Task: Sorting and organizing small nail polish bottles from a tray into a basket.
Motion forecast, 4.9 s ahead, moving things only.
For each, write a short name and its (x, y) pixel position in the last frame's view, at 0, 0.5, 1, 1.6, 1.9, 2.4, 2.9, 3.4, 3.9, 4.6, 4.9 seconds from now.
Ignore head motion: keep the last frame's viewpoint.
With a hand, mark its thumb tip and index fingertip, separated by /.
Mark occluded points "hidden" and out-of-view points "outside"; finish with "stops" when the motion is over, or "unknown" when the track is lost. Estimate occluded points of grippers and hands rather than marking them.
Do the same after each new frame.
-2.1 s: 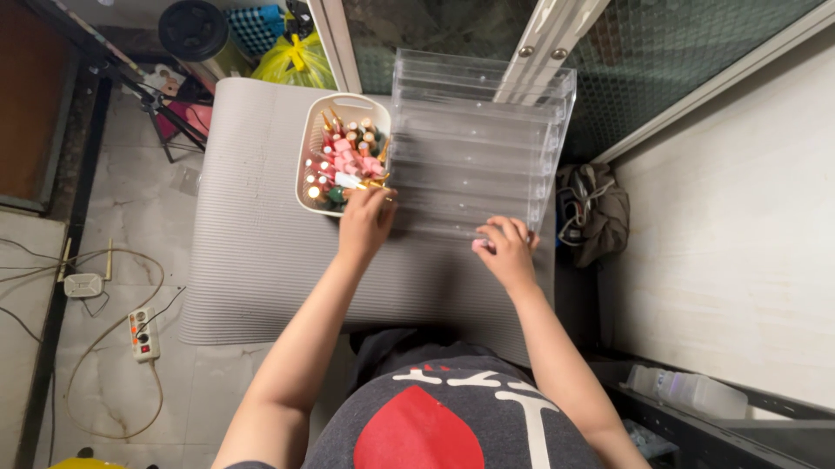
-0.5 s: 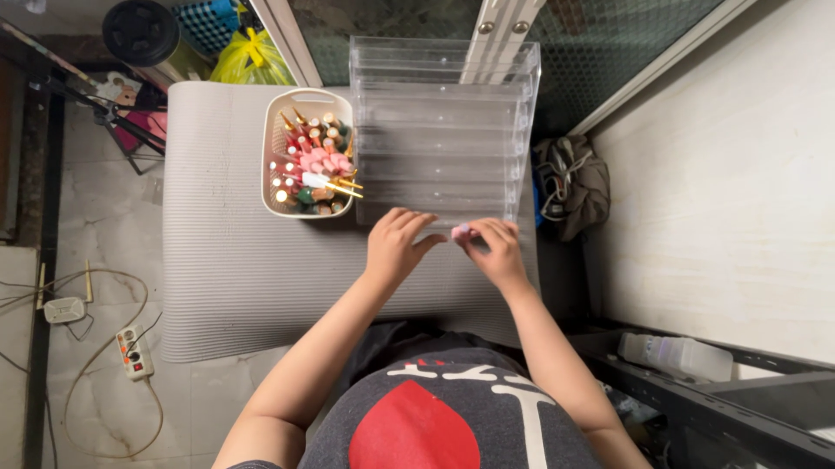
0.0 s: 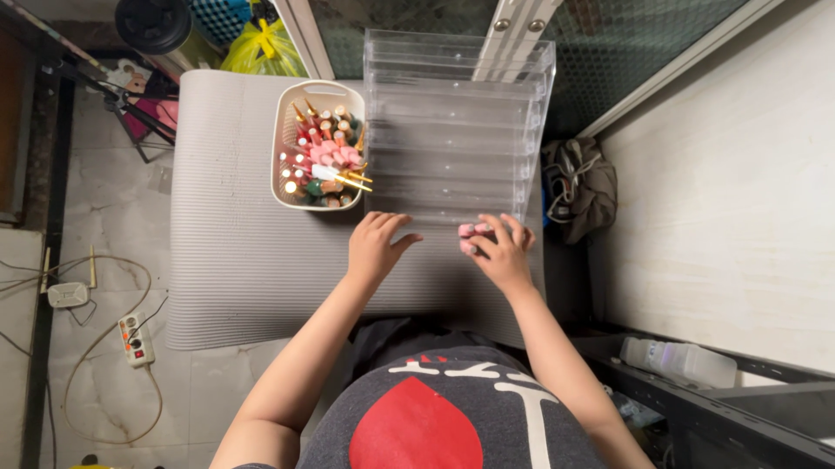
pink nail polish bottle: hidden (317, 157) (320, 152) (451, 226) (468, 231) (485, 225) (478, 229) stops
pink nail polish bottle: hidden hidden hidden hidden hidden hidden (348, 154) (347, 155) (342, 149) (453, 218) (494, 234)
left hand: (419, 237)/(406, 219) (360, 186)/(359, 167) (331, 160)/(323, 159) (447, 240)/(445, 226) (455, 243)/(455, 224) (419, 241)/(417, 224) (400, 231)/(398, 218) (342, 164)/(356, 153) (343, 155)/(346, 138) (450, 235)/(448, 208) (433, 244)/(427, 205)
right hand: (469, 253)/(473, 246) (463, 243)/(473, 235) (468, 239)/(475, 231) (450, 237)/(457, 210) (470, 238)/(473, 225) (481, 251)/(486, 242) (482, 245)/(486, 237) (463, 236)/(469, 224) (460, 235)/(467, 220) (455, 230)/(463, 207) (493, 242)/(499, 229)

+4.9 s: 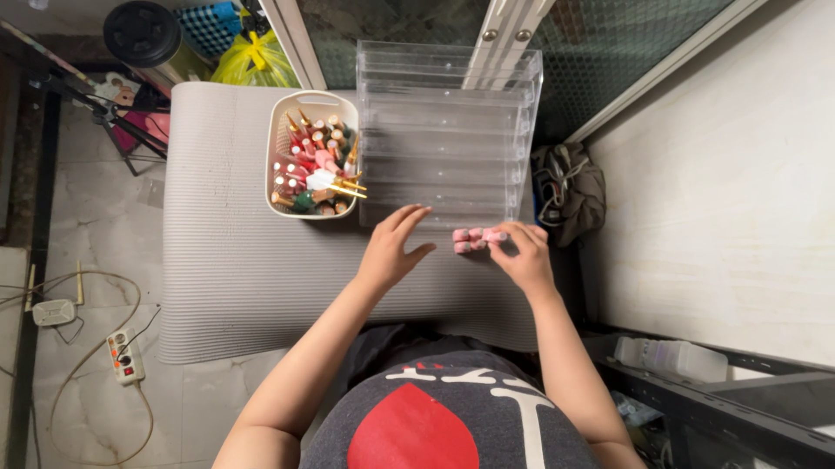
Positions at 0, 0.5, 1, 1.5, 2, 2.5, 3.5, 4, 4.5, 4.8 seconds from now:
pink nail polish bottle: (493, 236) (490, 231) (481, 228) (470, 224) (457, 219) stops
pink nail polish bottle: (325, 159) (325, 159) (325, 159) (321, 150) (346, 184) (410, 217) (445, 247) hidden hidden hidden
white bottle with gold cap: hidden hidden hidden hidden hidden hidden (319, 177) (319, 177) (319, 177) (294, 187)
left hand: (433, 247)/(427, 208) (423, 248)/(420, 217) (369, 210)/(367, 193) (324, 177)/(340, 166) (351, 191)/(354, 181) (387, 225)/(385, 199) (354, 229)/(350, 209) (351, 190)/(351, 178) (305, 187)/(305, 175) (277, 193)/(276, 184)
right hand: (492, 244)/(498, 231) (488, 248)/(489, 241) (477, 231)/(470, 221) (429, 229)/(426, 217) (373, 225)/(385, 192) (409, 229)/(412, 212) (446, 252)/(447, 241) (404, 230)/(405, 217) (355, 192)/(350, 169) (348, 174)/(352, 171)

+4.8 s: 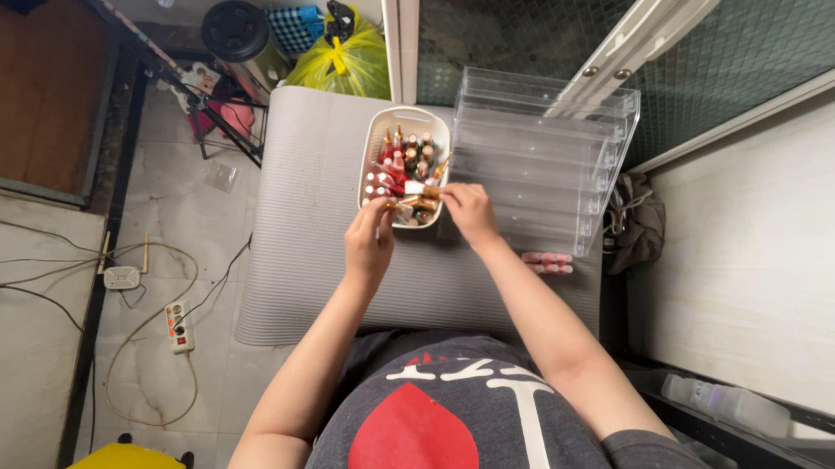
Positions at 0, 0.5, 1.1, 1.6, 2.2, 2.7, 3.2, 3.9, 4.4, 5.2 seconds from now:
white bottle with gold cap: (402, 205) (479, 241) (505, 251) (495, 251) (495, 251) (495, 251) (495, 251) hidden hidden hidden
white bottle with gold cap: (421, 189) (516, 238) (521, 254) (514, 254) stops
dark green nail polish bottle: hidden (385, 207) (385, 207) (396, 204) (410, 200) (399, 250) (418, 252) (452, 248) stops
dark green nail polish bottle: hidden (402, 204) (402, 204) hidden hidden (427, 199) (454, 196) (467, 247) stops
dark green nail polish bottle: hidden hidden hidden hidden hidden (407, 212) (407, 212) (407, 212) (407, 211) (403, 234)
dark green nail polish bottle: hidden hidden hidden hidden hidden hidden (425, 214) (425, 214) (425, 214) (442, 215)
left hand: (388, 210)/(389, 201) (478, 246)/(474, 232) (499, 252)/(501, 244) (417, 209)/(417, 192) (417, 204)/(417, 188) (404, 257)/(398, 241) (422, 261)/(415, 247) (449, 260)/(449, 244) (409, 216)/(410, 204) (394, 241)/(389, 234)
right hand: (441, 193)/(445, 190) (541, 229)/(543, 225) (516, 252)/(522, 248) (505, 241)/(519, 219) (484, 234)/(494, 215) (432, 208)/(431, 201) (463, 204)/(467, 195) (467, 255)/(469, 245) (477, 245)/(479, 228) (451, 221)/(453, 213)

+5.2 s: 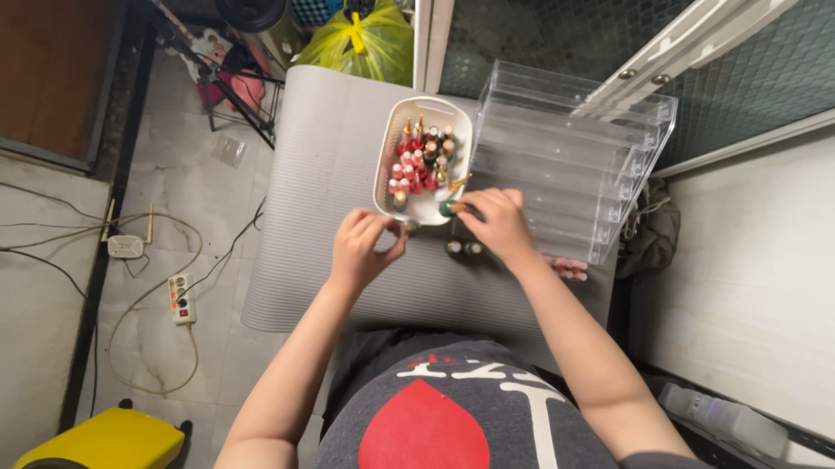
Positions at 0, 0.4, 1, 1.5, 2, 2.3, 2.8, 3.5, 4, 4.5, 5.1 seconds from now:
dark green nail polish bottle: (408, 227) (451, 271) (453, 257) stops
dark green nail polish bottle: (450, 208) (481, 265) (473, 259) stops
dark green nail polish bottle: (399, 201) (399, 201) (399, 201) (399, 201) (399, 196) (434, 223) (444, 238) (433, 237) stops
dark green nail polish bottle: hidden hidden hidden hidden hidden (429, 146) (429, 146) (437, 143) (410, 222) (434, 253) (434, 253)
dark green nail polish bottle: hidden hidden hidden hidden hidden (449, 145) (449, 145) (449, 145) (444, 150) (456, 159) (470, 269)
left hand: (399, 233)/(394, 225) (443, 276)/(444, 264) (453, 261)/(451, 255) (374, 199)/(374, 188) (361, 209)/(359, 198) (368, 208)/(367, 197) (420, 174)/(423, 160) (431, 149)/(432, 150) (411, 227)/(408, 217) (435, 259)/(438, 250) (420, 252)/(419, 240)
right hand: (458, 214)/(461, 206) (484, 268)/(487, 257) (470, 264)/(473, 250) (439, 215)/(437, 203) (408, 200)/(406, 188) (444, 225)/(452, 212) (445, 250)/(446, 239) (472, 236)/(477, 221) (445, 162)/(436, 156) (462, 167)/(468, 158) (476, 273)/(480, 262)

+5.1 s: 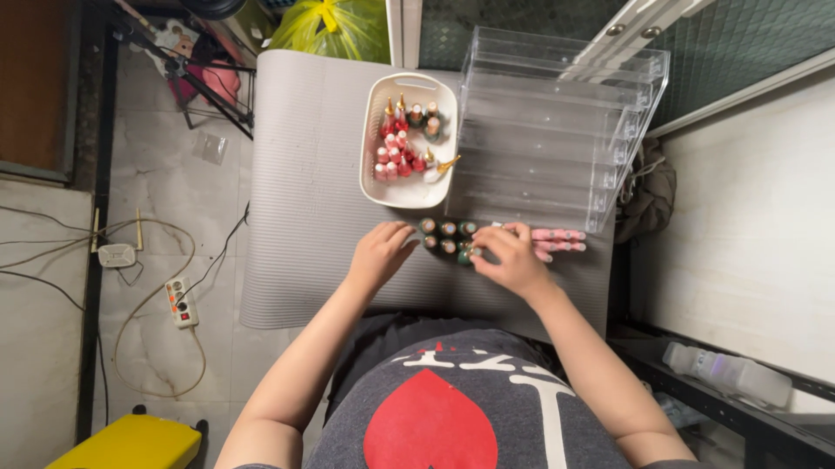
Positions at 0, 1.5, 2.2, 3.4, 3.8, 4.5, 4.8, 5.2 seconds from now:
dark green nail polish bottle: (433, 128) (428, 130) (408, 220) (435, 254) (422, 259) stops
dark green nail polish bottle: (432, 111) (432, 111) (430, 121) (449, 253) (441, 260) stops
dark green nail polish bottle: (416, 115) (416, 115) (416, 115) (416, 115) (416, 115) (417, 123) (449, 168) (480, 262)
left hand: (415, 243)/(413, 230) (427, 146)/(429, 137) (405, 233)/(406, 222) (425, 266)/(433, 242) (408, 265)/(408, 240) (405, 268)/(403, 245) (409, 263)/(409, 242) (415, 257)/(412, 236)
right hand: (473, 259)/(477, 247) (471, 170)/(474, 160) (437, 118)/(436, 121) (449, 261)/(448, 250) (452, 179)/(451, 166) (423, 118)/(420, 113) (473, 169)/(476, 156) (484, 265)/(486, 253)

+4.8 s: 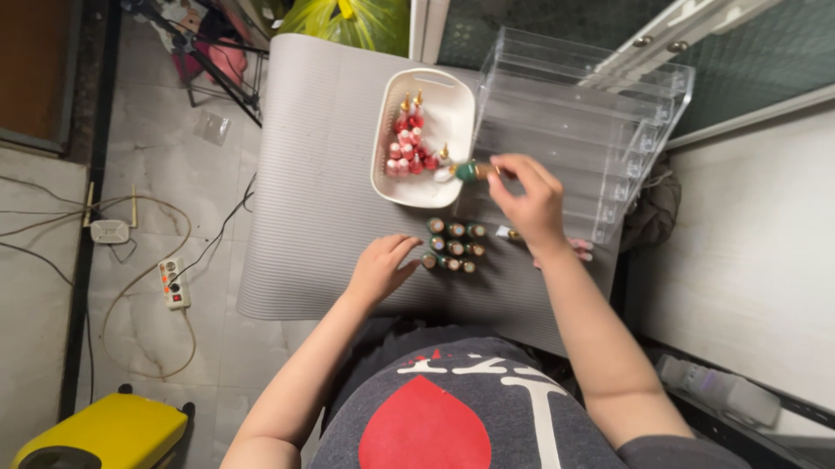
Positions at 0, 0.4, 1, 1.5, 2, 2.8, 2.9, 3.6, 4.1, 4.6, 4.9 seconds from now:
dark green nail polish bottle: (471, 171) (490, 267) stops
white bottle with gold cap: (444, 156) (444, 156) (444, 156) (445, 152) (481, 164) (516, 231) stops
white bottle with gold cap: (446, 173) (446, 173) (446, 173) (458, 173) (537, 189) (534, 248) (531, 247) (509, 244) stops
white bottle with gold cap: (404, 108) (404, 108) (404, 108) (404, 108) (404, 108) (404, 108) (404, 108) (404, 108) (401, 104) (406, 80) (474, 169)
white bottle with gold cap: (417, 103) (417, 103) (417, 103) (417, 103) (417, 103) (417, 103) (417, 103) (417, 103) (414, 101) (448, 72) (547, 160)
left hand: (418, 263)/(419, 242) (424, 257)/(422, 236) (415, 241)/(413, 226) (444, 149)/(450, 142) (455, 167)/(465, 159) (508, 247)/(517, 237) (508, 247)/(519, 237) (411, 192)/(409, 179) (404, 103)/(405, 92) (407, 84)/(405, 77) (467, 182)/(469, 172)
right hand: (493, 173)/(497, 160) (494, 270)/(496, 258) (485, 226)/(486, 219) (469, 168)/(468, 165) (561, 193)/(563, 182) (541, 248)/(546, 242) (538, 248)/(543, 241) (507, 167)/(511, 160) (419, 97)/(411, 81) (470, 73)/(474, 64) (578, 160)/(583, 150)

